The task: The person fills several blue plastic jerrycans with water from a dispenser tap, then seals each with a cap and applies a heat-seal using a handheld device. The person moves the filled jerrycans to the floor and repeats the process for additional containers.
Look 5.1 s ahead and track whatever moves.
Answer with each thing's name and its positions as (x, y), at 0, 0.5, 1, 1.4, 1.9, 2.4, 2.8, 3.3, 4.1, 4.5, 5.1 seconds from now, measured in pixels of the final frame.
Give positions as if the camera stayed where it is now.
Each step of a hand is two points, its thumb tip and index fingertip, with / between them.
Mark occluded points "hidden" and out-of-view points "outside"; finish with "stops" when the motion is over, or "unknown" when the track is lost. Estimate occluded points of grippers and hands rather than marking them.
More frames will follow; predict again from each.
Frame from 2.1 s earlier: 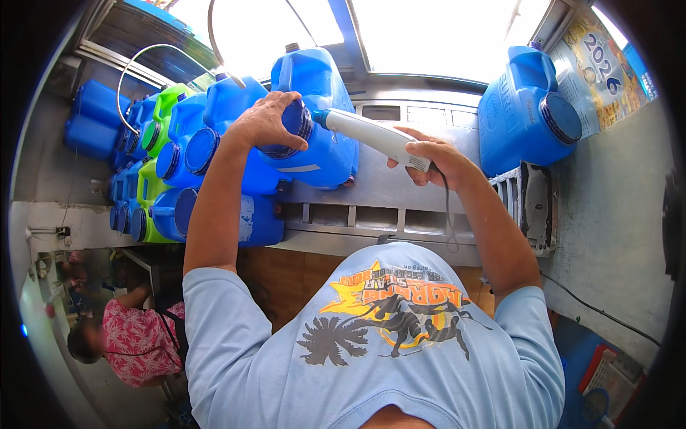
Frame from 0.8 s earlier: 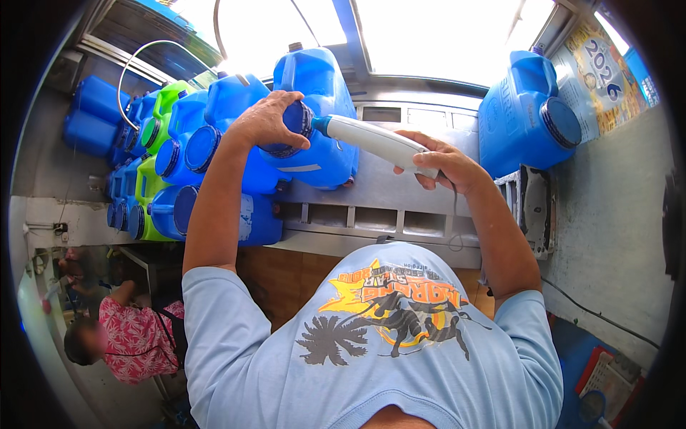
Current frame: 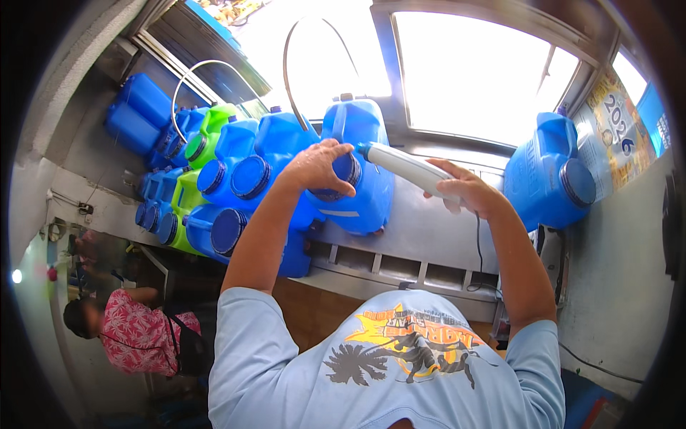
white heat gun with blue nozzle: (407, 168) (420, 175) (407, 150) (371, 135) (397, 134) (411, 160) (407, 166) (400, 180) (374, 192) (345, 181) (352, 152)
left hand: (349, 193)/(347, 146) (350, 192)/(343, 136) (333, 204)/(291, 151) (345, 200)/(291, 161) (351, 202)/(298, 162) (349, 202)/(297, 163) (348, 202)/(297, 162) (348, 202)/(297, 163) (352, 202)/(299, 162) (354, 203)/(299, 163) (352, 204)/(297, 156)
right hand: (440, 187)/(422, 166) (453, 192)/(435, 169) (431, 160)/(423, 139) (387, 135)/(383, 115) (426, 135)/(411, 114) (449, 164)/(433, 142) (447, 172)/(428, 149) (445, 190)/(421, 164) (418, 205)/(395, 173) (380, 194)/(362, 160) (376, 162)/(372, 133)

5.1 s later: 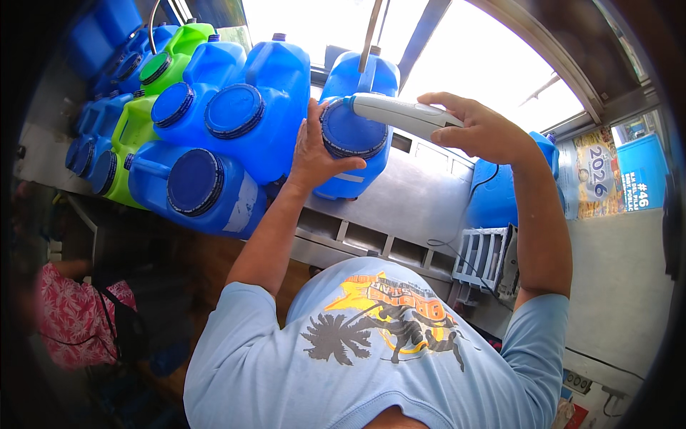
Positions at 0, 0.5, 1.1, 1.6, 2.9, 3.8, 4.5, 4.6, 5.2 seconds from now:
white heat gun with blue nozzle: (402, 116) (385, 130) (441, 182) (427, 188) (429, 195) (391, 162) (404, 91) (419, 98) (427, 196)
left hand: (365, 169)/(311, 98) (362, 168)/(307, 101) (332, 153)/(314, 90) (340, 155)/(308, 93) (307, 142)/(295, 111) (345, 180)/(303, 123) (328, 143)/(307, 98) (334, 138)/(318, 92) (322, 116)/(312, 95)
right hand: (436, 138)/(426, 104) (426, 152)/(405, 111) (477, 216)/(461, 181) (459, 222)/(446, 189) (450, 237)/(446, 201) (434, 191)/(411, 143) (438, 100)/(431, 74) (456, 113)/(447, 84) (455, 230)/(443, 201)

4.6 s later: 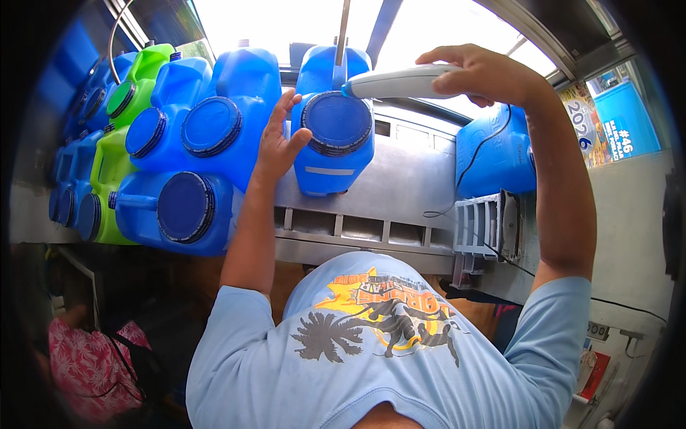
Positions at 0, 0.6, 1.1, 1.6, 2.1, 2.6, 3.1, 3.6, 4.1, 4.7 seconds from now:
white heat gun with blue nozzle: (400, 83) (419, 177) (407, 187) (425, 156) (425, 163) (418, 178) (406, 188) (405, 187) (418, 177) (426, 170)
left hand: (318, 135)/(294, 92) (303, 116)/(288, 96) (302, 122)/(281, 99) (300, 116)/(285, 95) (305, 87)/(315, 79) (296, 95)/(293, 88) (300, 117)/(293, 101) (298, 120)/(281, 104) (299, 132)/(281, 109) (329, 150)/(293, 94)
right hand: (440, 92)/(425, 64) (453, 206)/(436, 179) (446, 209)/(425, 182) (454, 187)/(439, 161) (459, 192)/(445, 164) (453, 213)/(441, 180) (442, 221)/(433, 188) (433, 224)/(428, 190) (435, 223)/(432, 191) (452, 206)/(446, 175)

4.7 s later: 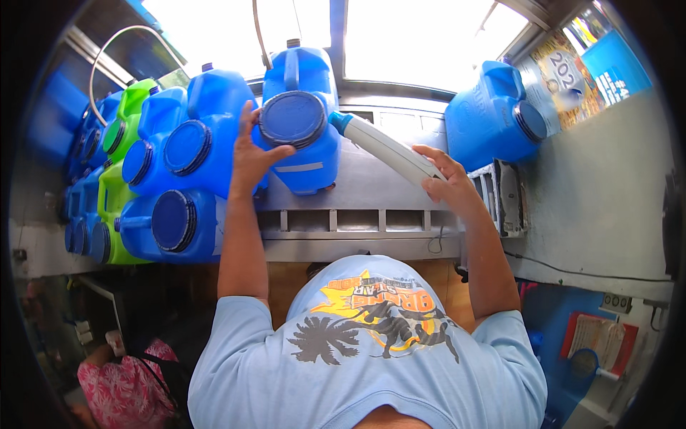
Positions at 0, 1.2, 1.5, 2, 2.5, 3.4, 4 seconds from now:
white heat gun with blue nozzle: (388, 149) hidden hidden hidden hidden hidden (533, 209)
left hand: (291, 149)/(251, 104) (276, 129)/(258, 109) (302, 215)/(274, 198) (341, 325)/(324, 330) (319, 383)/(308, 386) (309, 359)/(291, 355) (274, 205)/(264, 192)
right hand: (422, 181)/(413, 151) (417, 100)/(413, 82) (274, 126)/(260, 107) (293, 78)/(283, 66) (295, 108)/(259, 90) (278, 141)/(272, 91) (277, 150)/(268, 102)

